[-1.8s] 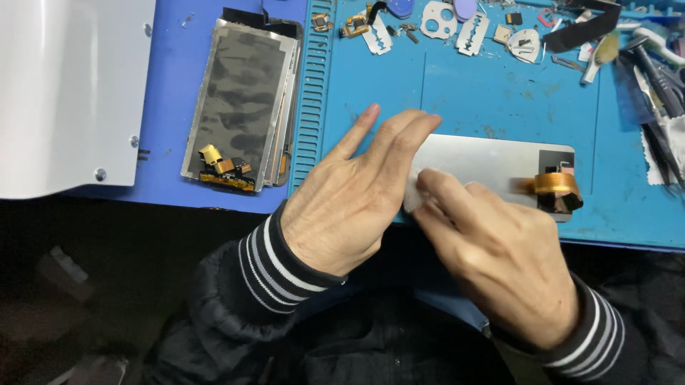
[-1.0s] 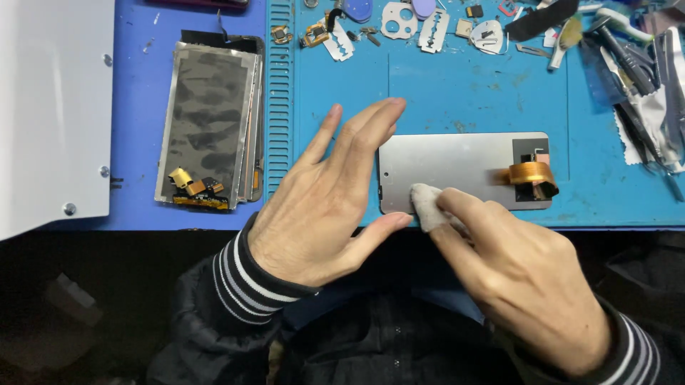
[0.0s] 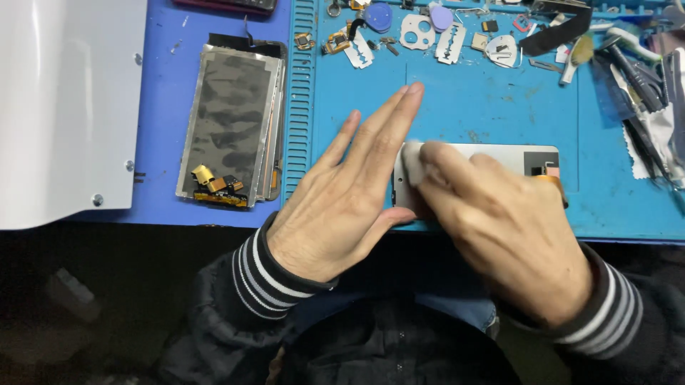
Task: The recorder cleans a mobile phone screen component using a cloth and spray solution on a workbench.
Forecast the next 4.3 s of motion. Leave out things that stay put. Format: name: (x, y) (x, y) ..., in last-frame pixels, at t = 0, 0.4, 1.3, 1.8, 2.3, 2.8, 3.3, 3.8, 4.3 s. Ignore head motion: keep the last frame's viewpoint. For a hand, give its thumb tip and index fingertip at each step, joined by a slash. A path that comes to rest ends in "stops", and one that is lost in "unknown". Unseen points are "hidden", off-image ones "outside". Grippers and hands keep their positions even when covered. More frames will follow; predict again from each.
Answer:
phone screen panel with orange flex cable: (477, 178) (481, 176) (496, 173) (491, 181) (493, 179) (493, 180) (495, 181) (490, 176) (489, 173)
grey cleaning cloth: (414, 164) (406, 169) (451, 159) (456, 150) (482, 146) (502, 146) (512, 156) (502, 163) (454, 169)
left hand: (408, 219)/(412, 96) (400, 215)/(413, 89) (404, 208)/(427, 73) (402, 211)/(425, 85) (403, 210)/(431, 85) (407, 210)/(435, 94) (409, 210)/(442, 105) (409, 206)/(433, 114) (406, 205)/(432, 112)
right hand: (441, 196)/(425, 166) (427, 194)/(416, 164) (477, 198)/(459, 164) (484, 193)/(471, 157) (504, 196)/(494, 156) (523, 192)/(515, 152) (524, 197)/(518, 151) (525, 190)/(509, 149) (481, 193)/(468, 155)

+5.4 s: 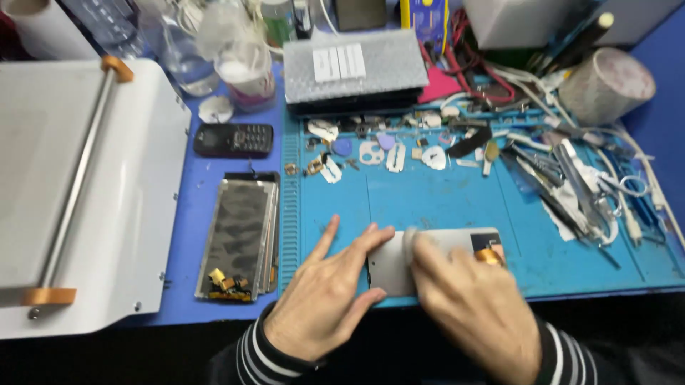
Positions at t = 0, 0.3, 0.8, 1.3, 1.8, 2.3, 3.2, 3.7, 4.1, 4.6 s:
phone screen panel with orange flex cable: (436, 261) (442, 265) (436, 269) (438, 266) (439, 266) (442, 266) (445, 266) (449, 268) (456, 271) (461, 270)
grey cleaning cloth: (410, 245) (407, 277) (432, 250) (448, 239) (447, 254) (440, 277) (440, 254) (414, 372) (586, 335) (559, 294)
left hand: (377, 292)/(382, 229) (374, 297)/(382, 235) (375, 298)/(382, 235) (377, 296)/(382, 235) (379, 296)/(383, 235) (381, 296)/(385, 236) (383, 296)/(392, 241) (384, 299)/(399, 239) (376, 302)/(412, 246) (521, 313)/(517, 276)
right hand: (428, 283)/(417, 269) (437, 295)/(417, 263) (456, 282)/(447, 263) (474, 277)/(461, 254) (475, 275)/(462, 245) (476, 292)/(464, 269) (461, 290)/(457, 279) outside/(424, 359) (586, 354)/(580, 322) (586, 316)/(557, 287)

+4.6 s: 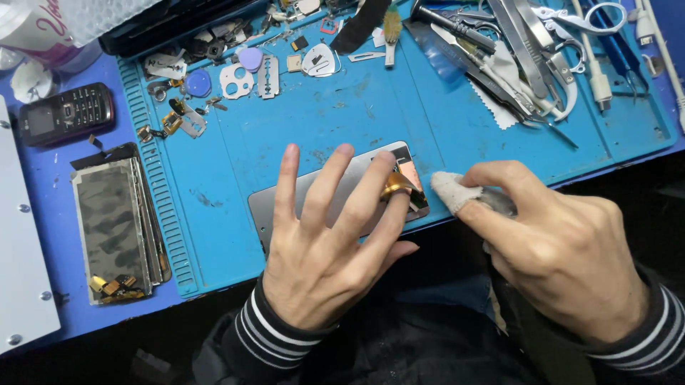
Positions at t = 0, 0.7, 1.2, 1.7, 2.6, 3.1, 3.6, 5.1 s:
phone screen panel with orange flex cable: (338, 201) (342, 202) (334, 203) (317, 198) (324, 205) (319, 203) stops
grey cleaning cloth: (462, 196) (430, 174) (449, 213) (426, 140) (400, 123) (416, 129) (405, 122) (406, 128)
left hand: (414, 232)/(403, 191) (407, 237)/(375, 183) (393, 229)/(372, 180) (364, 187)/(363, 178) (358, 183)/(357, 178) (352, 184)/(355, 163) (359, 185)/(350, 176) (356, 193)/(353, 181)
right hand: (493, 214)/(458, 189) (460, 204)/(437, 169) (495, 230)/(434, 190) (425, 160)/(414, 147) (403, 147)/(393, 127) (413, 147)/(414, 140) (405, 142)/(399, 133) (396, 142)/(403, 139)

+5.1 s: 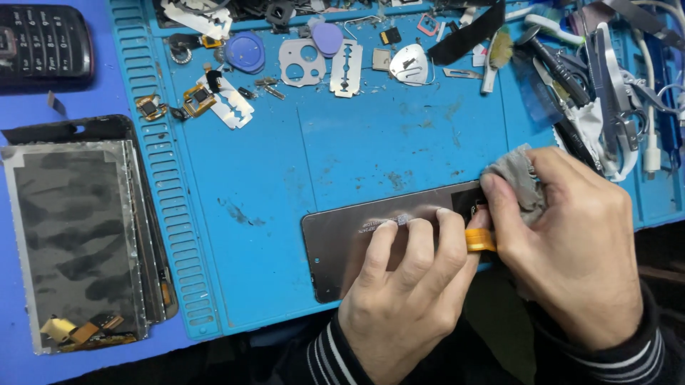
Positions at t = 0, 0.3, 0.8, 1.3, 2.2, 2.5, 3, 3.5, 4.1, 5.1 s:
phone screen panel with orange flex cable: (398, 242) (399, 241) (400, 242) (404, 240) (405, 241) (403, 242) (402, 244) (396, 251) (379, 245) (375, 257)
grey cleaning cloth: (519, 180) (510, 179) (520, 183) (519, 178) (529, 191) (498, 166) (443, 169) (434, 174) (377, 177) (330, 206)
left hand: (457, 246)/(453, 230) (455, 247)/(450, 233) (454, 242)/(453, 229) (457, 248)/(454, 232) (459, 247)/(454, 232) (461, 246)/(453, 235) (445, 249)/(446, 231) (447, 291)/(455, 252) (411, 292)/(412, 273) (411, 299)/(412, 295)
right hand: (499, 190)/(510, 190) (491, 186)/(505, 187) (503, 191)/(510, 189) (500, 189)/(513, 192) (505, 197)/(520, 196) (498, 187)/(496, 172) (457, 189)/(457, 172) (445, 192)/(443, 180) (393, 198)/(396, 185) (338, 227)/(334, 212)

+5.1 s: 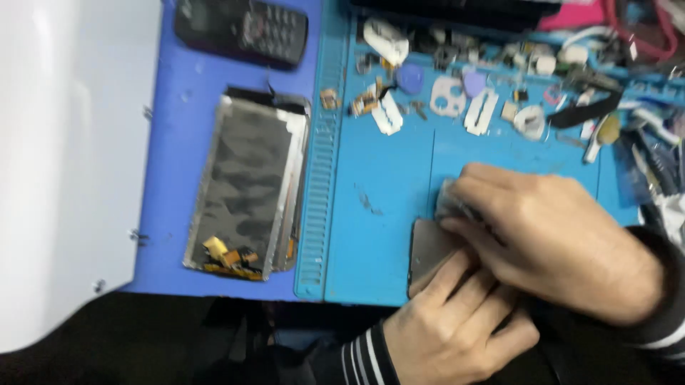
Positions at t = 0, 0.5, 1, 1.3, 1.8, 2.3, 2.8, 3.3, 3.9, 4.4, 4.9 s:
phone screen panel with orange flex cable: (482, 261) (476, 241) (472, 224) (478, 228) (515, 234) (515, 242) (526, 257) (575, 292) (576, 212) (576, 223) (575, 220)
grey cleaning cloth: (452, 202) (455, 140) (450, 153) (479, 164) (590, 160) outside (681, 225) (623, 240) (605, 263) (580, 255) (590, 259)
right hand: (453, 223)/(454, 208) (460, 172)/(471, 161) (464, 181)/(473, 175) (483, 187)/(496, 181) (581, 186)/(587, 178) (681, 263)/(677, 252) (651, 252)/(651, 239) (608, 265)/(606, 244) (623, 213)/(604, 190) (582, 213)/(571, 195) (586, 216)/(577, 194)

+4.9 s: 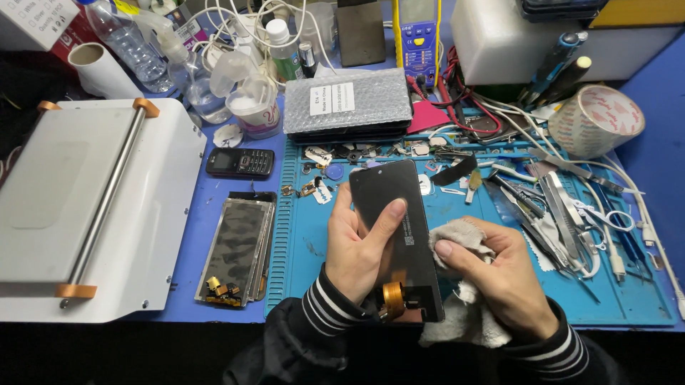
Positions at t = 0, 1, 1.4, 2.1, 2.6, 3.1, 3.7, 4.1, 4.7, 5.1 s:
phone screen panel with orange flex cable: (396, 242) (393, 238) (389, 239) (417, 285) (397, 272) (360, 243) (360, 239) (369, 241) (362, 240) (337, 224)
grey cleaning cloth: (460, 280) (459, 287) (453, 285) (476, 241) (457, 267) (441, 297) (443, 289) (444, 282) (442, 283) (434, 290)
left hand: (401, 209)/(386, 187) (394, 207)/(385, 185) (401, 213)/(383, 188) (428, 244)/(417, 209) (416, 242)/(403, 213) (365, 205)/(348, 182) (364, 204)/(347, 185) (370, 203)/(352, 183) (365, 205)/(347, 188) (345, 192)/(328, 177)
right hand: (441, 250)/(433, 239) (439, 261)/(434, 263) (434, 262)/(434, 262) (449, 231)/(446, 224) (439, 248)/(438, 245) (416, 302)/(417, 300) (422, 286)/(423, 283) (420, 269)/(418, 266) (420, 266)/(418, 264) (413, 276)/(410, 271)

